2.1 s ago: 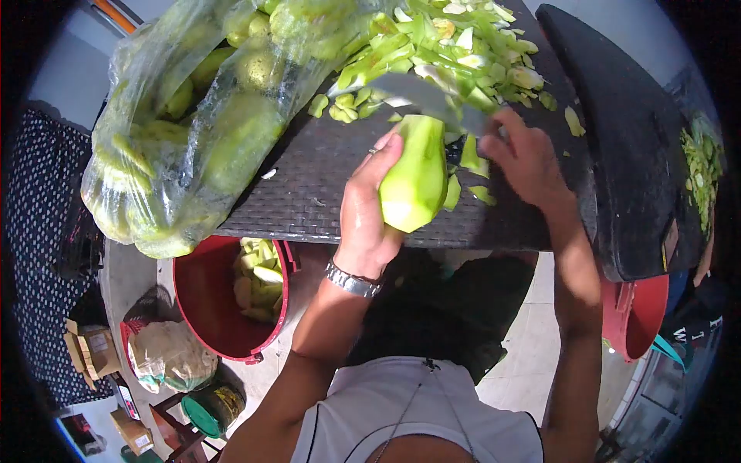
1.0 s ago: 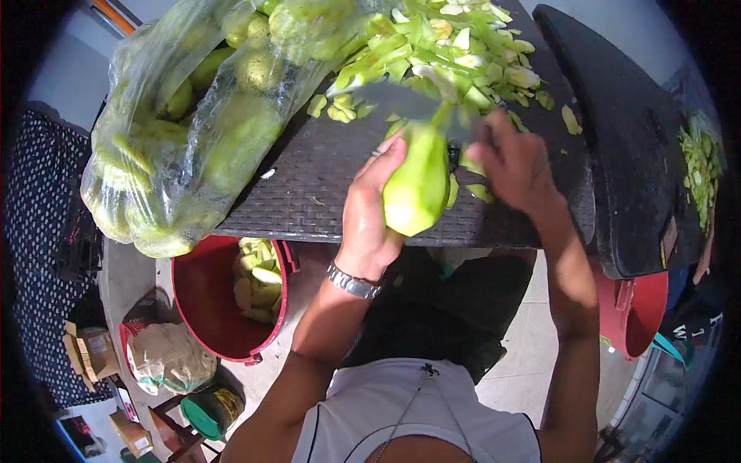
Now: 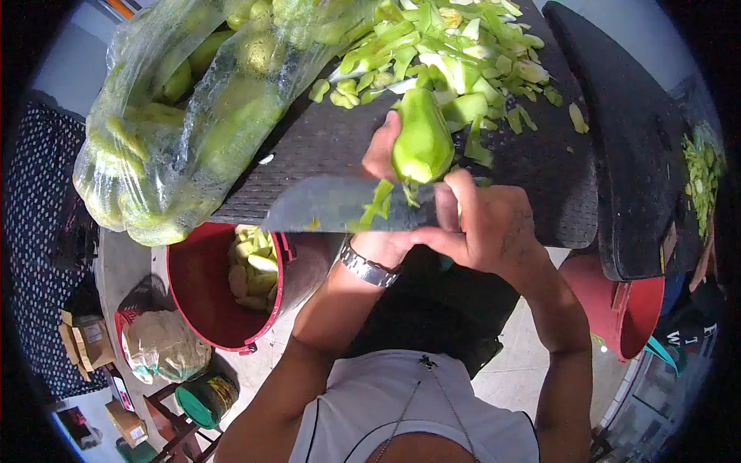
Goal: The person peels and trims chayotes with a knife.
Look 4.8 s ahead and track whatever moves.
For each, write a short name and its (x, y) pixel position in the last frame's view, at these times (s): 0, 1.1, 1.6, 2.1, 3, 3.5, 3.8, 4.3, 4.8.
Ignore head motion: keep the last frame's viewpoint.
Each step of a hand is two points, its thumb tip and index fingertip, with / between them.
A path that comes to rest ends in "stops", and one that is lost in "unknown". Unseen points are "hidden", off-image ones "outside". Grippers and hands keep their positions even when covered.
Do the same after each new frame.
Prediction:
large knife with red handle: (361, 205) (367, 201) (386, 180) (467, 67) (371, 167) (418, 120) (378, 183) (469, 65) (367, 175)
peeled chayote: (421, 141) (421, 146) (420, 149) (407, 153) (420, 139) (417, 173) (427, 138) (410, 154) (418, 136)
left hand: (388, 117)/(434, 112) (386, 127)/(429, 127) (376, 125)/(404, 120) (377, 124)/(415, 124) (386, 121)/(426, 113) (398, 133)/(422, 136) (384, 125)/(426, 130) (379, 124)/(425, 130) (378, 119)/(417, 115)
right hand: (417, 240)/(449, 189) (425, 230)/(462, 187) (451, 199)/(479, 170) (492, 121)/(506, 106) (424, 210)/(464, 179) (457, 173)/(486, 152) (444, 210)/(471, 172) (494, 111)/(513, 109) (436, 214)/(464, 179)

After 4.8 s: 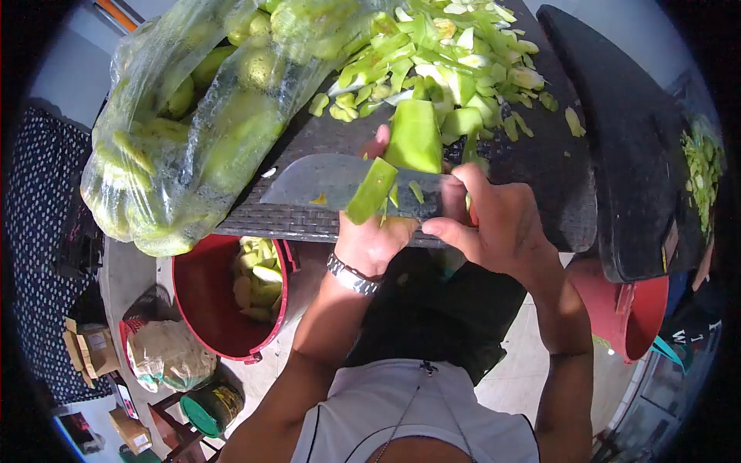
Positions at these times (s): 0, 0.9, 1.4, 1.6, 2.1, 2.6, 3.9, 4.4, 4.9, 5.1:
large knife with red handle: (365, 188) (424, 97) (402, 128) (369, 195) (375, 176) (383, 152) (381, 171) (373, 161) (484, 66) (365, 169)
peeled chayote: (413, 148) (411, 163) (410, 167) (418, 152) (410, 151) (408, 175) (417, 177) (414, 177) (402, 169) (418, 171)
left hand: (374, 133)/(412, 127) (368, 134)/(427, 134) (360, 129)/(413, 122) (382, 129)/(437, 137) (373, 145)/(409, 139) (359, 151)/(409, 142) (378, 140)/(414, 139) (376, 152)/(412, 148) (373, 133)/(417, 134) (371, 136)/(407, 132)
right hand: (433, 224)/(459, 188) (460, 148)/(478, 137) (447, 195)/(477, 174) (429, 238)/(459, 198) (438, 211)/(467, 180) (439, 195)/(466, 170) (442, 209)/(475, 178) (445, 183)/(468, 161) (479, 142)/(490, 147) (440, 203)/(469, 177)

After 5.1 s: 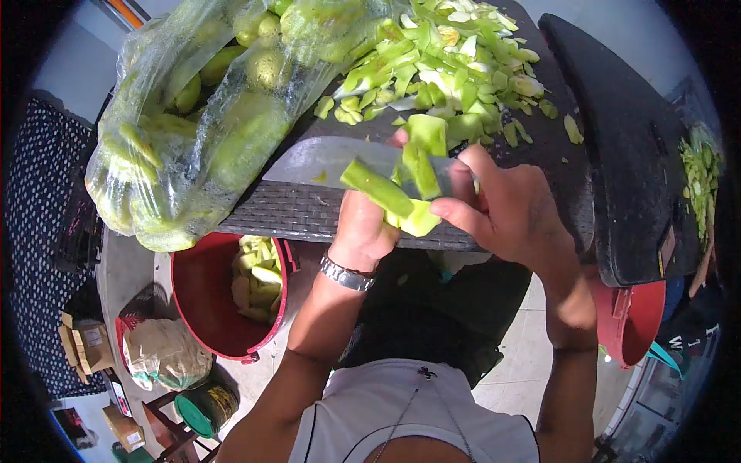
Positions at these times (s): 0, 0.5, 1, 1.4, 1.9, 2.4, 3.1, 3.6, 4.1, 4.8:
large knife with red handle: (370, 169) (500, 57) (567, 60) (385, 167) (408, 160) (419, 145) (427, 142) (424, 144) (423, 145) (419, 168)
peeled chayote: (420, 174) (404, 177) (390, 162) (418, 154) (415, 166) (415, 165) (417, 166) (416, 167) stops
left hand: (377, 139)/(411, 136) (381, 135)/(421, 145) (355, 132)/(399, 121) (369, 119)/(396, 115) (378, 126)/(407, 127) (375, 131)/(402, 125) (379, 132)/(414, 127) (377, 133)/(413, 128) stops
right hand: (443, 204)/(471, 179) (537, 94)/(510, 139) (573, 98)/(503, 113) (444, 237)/(462, 169) (442, 231)/(453, 175) (455, 221)/(444, 172) (460, 221)/(446, 173) (457, 222)/(445, 172) (462, 225)/(446, 172) (442, 230)/(446, 175)

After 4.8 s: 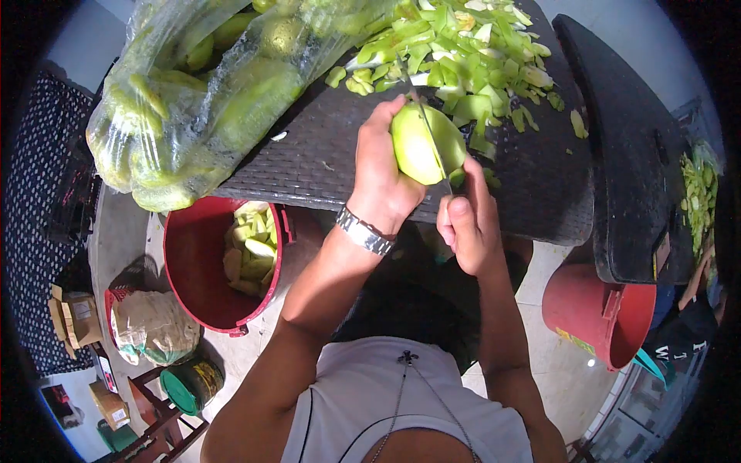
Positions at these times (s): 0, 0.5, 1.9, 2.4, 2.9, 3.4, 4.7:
large knife with red handle: (431, 137) (422, 131) (444, 147) (453, 146) (450, 146) (455, 162) (484, 90)
peeled chayote: (427, 144) (434, 151) (439, 147) (447, 152) (440, 155) (449, 166) (410, 134)
left hand: (390, 100)/(421, 101) (402, 100)/(419, 98) (438, 117)/(402, 111) (458, 118)/(443, 104) (449, 123)/(434, 106) (467, 132)/(463, 101) (404, 109)/(425, 110)
right hand: (451, 197)/(456, 147) (449, 193)/(445, 153) (457, 174)/(472, 172) (472, 179)/(482, 177) (488, 171)/(489, 143) (474, 188)/(483, 154) (481, 133)/(456, 136)

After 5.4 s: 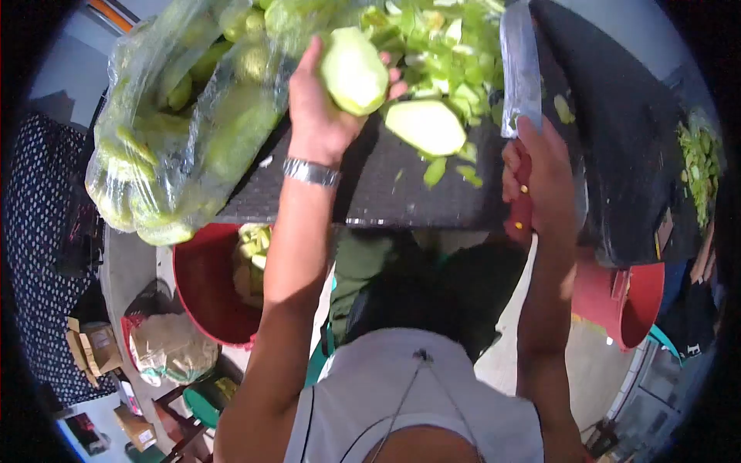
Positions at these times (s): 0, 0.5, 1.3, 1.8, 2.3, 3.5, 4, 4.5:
large knife with red handle: (521, 79) (466, 132) (468, 134) (440, 138) (404, 153) (430, 101) (444, 137) (456, 155)
peeled chayote: (353, 72) (416, 105) (450, 138) (407, 105) (423, 117) (366, 87) (383, 98) (404, 107)
left hand: (315, 47)/(367, 41) (381, 62)/(412, 60) (415, 90)/(461, 98) (347, 72)/(411, 64) (359, 84)/(429, 82) (322, 52)/(366, 50) (350, 53)/(382, 55) (377, 59)/(405, 62)
right hand: (516, 128)/(503, 130) (475, 185)/(466, 167) (472, 185)/(460, 192) (470, 217)/(480, 183) (442, 217)/(460, 206) (450, 145)/(445, 156) (461, 190)/(459, 202) (459, 218)/(463, 208)

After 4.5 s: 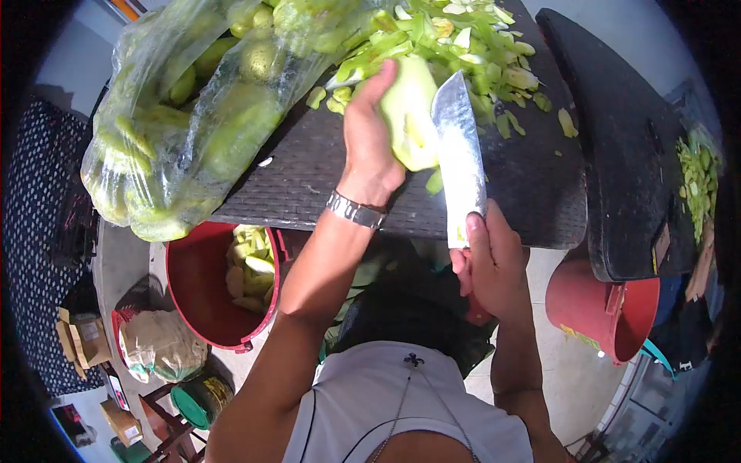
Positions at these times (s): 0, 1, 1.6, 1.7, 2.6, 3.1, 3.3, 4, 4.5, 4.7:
large knife with red handle: (461, 164) (457, 154) (403, 160) (402, 157) (403, 131) (398, 150) (399, 147) (440, 184) (461, 159) (456, 161)
peeled chayote: (411, 113) (430, 129) (410, 113) (412, 114) (428, 136) (407, 127) (407, 128) (367, 104) (394, 126) (399, 128)
left hand: (387, 63)/(414, 67) (397, 80)/(423, 82) (338, 81)/(414, 78) (340, 83)/(416, 79) (359, 102)/(420, 90) (339, 109)/(397, 92) (343, 112)/(397, 94) (312, 73)/(369, 68) (357, 76)/(397, 79) (360, 77)/(398, 80)
right hand: (461, 228)/(465, 219) (465, 206)/(445, 214) (433, 224)/(450, 221) (433, 219)/(449, 219) (430, 191)/(442, 197) (431, 198)/(444, 200) (434, 196)/(446, 207) (452, 230)/(454, 228) (474, 212)/(462, 231) (471, 214)/(459, 234)

